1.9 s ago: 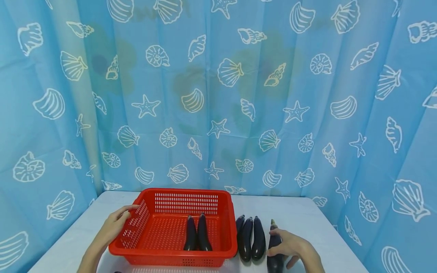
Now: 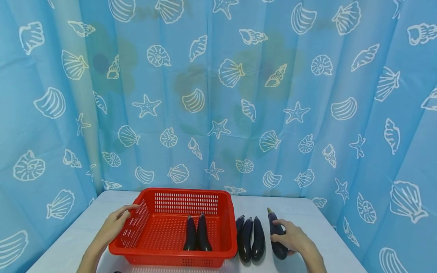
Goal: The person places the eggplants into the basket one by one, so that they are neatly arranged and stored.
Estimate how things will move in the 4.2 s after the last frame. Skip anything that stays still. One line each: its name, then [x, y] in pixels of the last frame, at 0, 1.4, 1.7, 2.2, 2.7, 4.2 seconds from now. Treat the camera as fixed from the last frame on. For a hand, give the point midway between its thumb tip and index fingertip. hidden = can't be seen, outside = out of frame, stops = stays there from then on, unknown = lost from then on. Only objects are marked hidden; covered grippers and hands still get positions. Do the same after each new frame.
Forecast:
large purple eggplant with green stem: [277, 235] [262, 227] [257, 226] [253, 224] [242, 221] [217, 222]
right hand: [274, 226] [260, 219] [255, 219] [251, 217] [241, 214] [216, 216]

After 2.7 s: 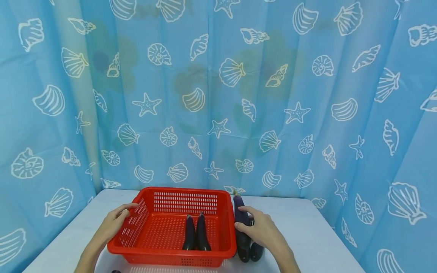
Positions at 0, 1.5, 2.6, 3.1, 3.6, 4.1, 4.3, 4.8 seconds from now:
large purple eggplant with green stem: [241, 221] [216, 222] [199, 230] [195, 232] stops
right hand: [240, 214] [215, 216] [199, 225] [198, 226] [199, 230] stops

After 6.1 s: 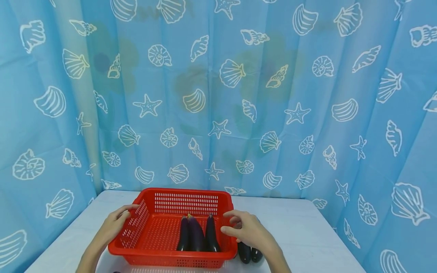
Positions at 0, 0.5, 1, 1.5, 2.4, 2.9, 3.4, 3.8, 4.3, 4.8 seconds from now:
dark slender eggplant: [257, 249] [257, 249] [257, 249] [257, 249] [260, 242] [259, 240] [258, 240] [258, 240] [258, 236] [256, 232]
right hand: [226, 220] [234, 220] [248, 220] [255, 226] [255, 231] [255, 232] [255, 233] [255, 233] [257, 230] [256, 226]

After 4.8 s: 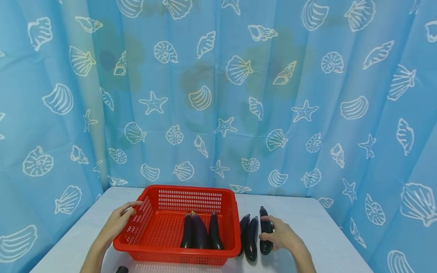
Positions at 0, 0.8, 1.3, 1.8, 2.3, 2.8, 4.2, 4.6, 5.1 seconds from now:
dark slender eggplant: [266, 231] [261, 224] [257, 223] [251, 223] [245, 223] [241, 220] [221, 222] [215, 225] [208, 230]
right hand: [262, 224] [258, 217] [254, 217] [250, 217] [244, 216] [239, 213] [219, 216] [213, 222] [208, 228]

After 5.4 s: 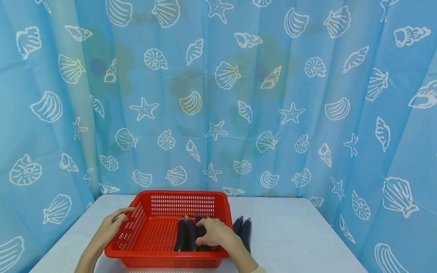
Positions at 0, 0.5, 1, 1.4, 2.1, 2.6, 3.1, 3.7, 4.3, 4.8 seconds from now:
right hand: [202, 231] [205, 233] [203, 233] [204, 234] [206, 228] [209, 226] [217, 221] [225, 218] [228, 219] [232, 218]

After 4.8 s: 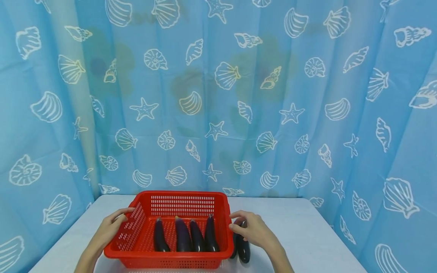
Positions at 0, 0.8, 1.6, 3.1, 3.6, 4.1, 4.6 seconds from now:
right hand: [232, 219] [241, 223] [243, 225] [244, 229] stops

